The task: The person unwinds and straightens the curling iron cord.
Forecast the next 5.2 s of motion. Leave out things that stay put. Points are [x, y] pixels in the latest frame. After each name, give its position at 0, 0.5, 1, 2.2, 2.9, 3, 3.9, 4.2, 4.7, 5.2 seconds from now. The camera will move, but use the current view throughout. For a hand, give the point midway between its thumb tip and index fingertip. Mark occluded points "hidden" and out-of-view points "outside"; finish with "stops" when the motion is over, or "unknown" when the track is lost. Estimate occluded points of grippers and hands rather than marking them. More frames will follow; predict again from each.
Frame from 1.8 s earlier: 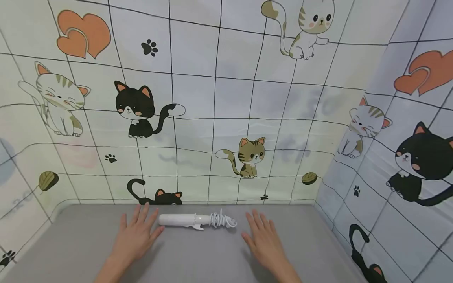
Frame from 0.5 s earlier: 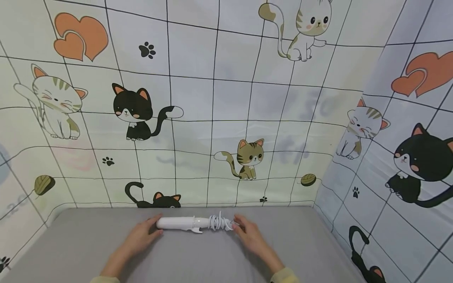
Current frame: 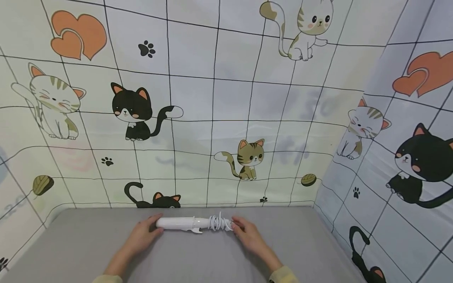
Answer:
left hand: [165, 222] [164, 223] [164, 224] [170, 230] [175, 230] [175, 230] [174, 230] [174, 231] [174, 233] [173, 235]
right hand: [234, 222] [232, 223] [232, 225] [244, 231] [247, 228] [248, 228] [247, 231] [246, 231] [250, 230] [253, 226]

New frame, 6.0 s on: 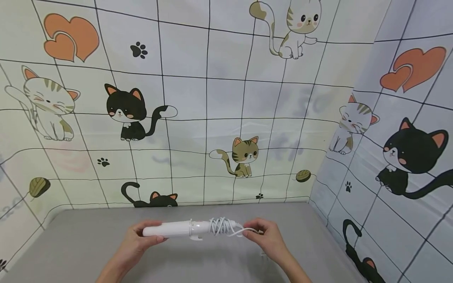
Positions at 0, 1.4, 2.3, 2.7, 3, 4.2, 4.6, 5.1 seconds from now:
white curling iron with cord: [193, 228] [186, 224] [181, 224] [181, 225] [182, 226] [183, 230] [182, 230] [177, 229]
left hand: [167, 233] [159, 231] [153, 232] [154, 233] [154, 233] [157, 235] [155, 236] [150, 234]
right hand: [245, 230] [246, 232] [253, 233] [253, 237] [247, 229] [236, 227] [240, 235] [248, 236]

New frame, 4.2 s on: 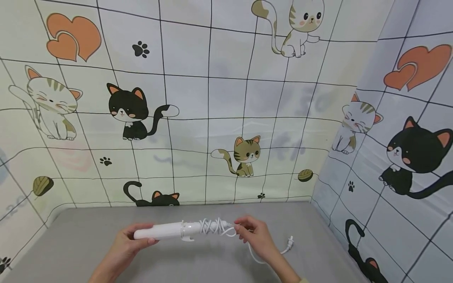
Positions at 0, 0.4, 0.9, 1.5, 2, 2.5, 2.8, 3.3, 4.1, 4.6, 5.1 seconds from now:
white curling iron with cord: [185, 229] [184, 229] [179, 228] [180, 229] [181, 232] [176, 230] [173, 228] [172, 233] [173, 240] stops
left hand: [159, 234] [157, 235] [152, 233] [153, 233] [153, 234] [149, 234] [144, 233] [141, 235] [143, 239] [145, 240] [141, 241]
right hand: [238, 226] [241, 235] [250, 235] [237, 225] [226, 228] [231, 231] [236, 237] [240, 240] [221, 227] [218, 230] [226, 235]

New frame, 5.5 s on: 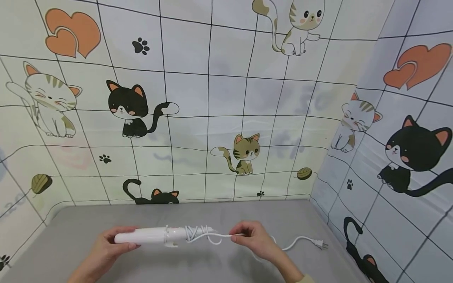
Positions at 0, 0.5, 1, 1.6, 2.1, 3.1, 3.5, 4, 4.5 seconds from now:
white curling iron with cord: [168, 234] [164, 225] [160, 232] [162, 233] [163, 234] [154, 237] [155, 240] stops
left hand: [139, 238] [133, 234] [129, 238] [131, 238] [133, 239] [123, 242] stops
right hand: [233, 237] [236, 239] [240, 234] [225, 240] [217, 247] [236, 241] [239, 241] [229, 233] [222, 238]

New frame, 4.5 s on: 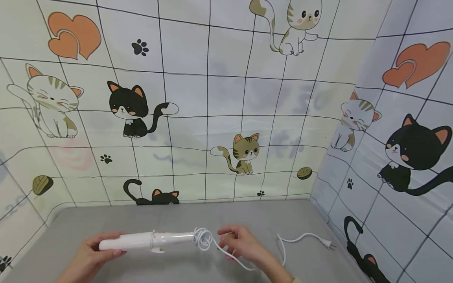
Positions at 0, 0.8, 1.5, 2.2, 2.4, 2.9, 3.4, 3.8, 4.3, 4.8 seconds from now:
white curling iron with cord: [155, 240] [149, 235] [146, 235] [147, 239] [147, 238] [142, 238] [142, 235] [146, 233] [149, 233] [152, 236]
left hand: [124, 244] [115, 243] [112, 241] [113, 244] [113, 243] [109, 242] [107, 241] [112, 240] [114, 240] [119, 241]
right hand: [221, 237] [236, 231] [237, 229] [210, 247] [212, 251] [228, 245] [247, 235] [243, 241] [228, 236] [219, 233]

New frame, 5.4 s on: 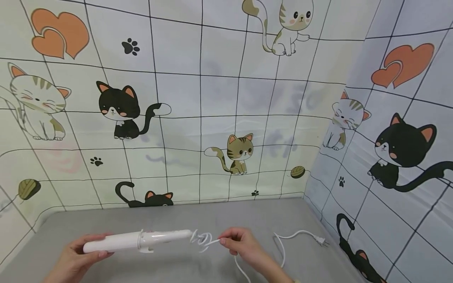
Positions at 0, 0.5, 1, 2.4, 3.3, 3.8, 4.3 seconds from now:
white curling iron with cord: [143, 240] [139, 242] [138, 240] [136, 235] [136, 234] [135, 236] [133, 237]
left hand: [108, 245] [102, 246] [99, 247] [99, 243] stops
right hand: [222, 241] [233, 239] [239, 233] [230, 219] [215, 227] [211, 240] [214, 240]

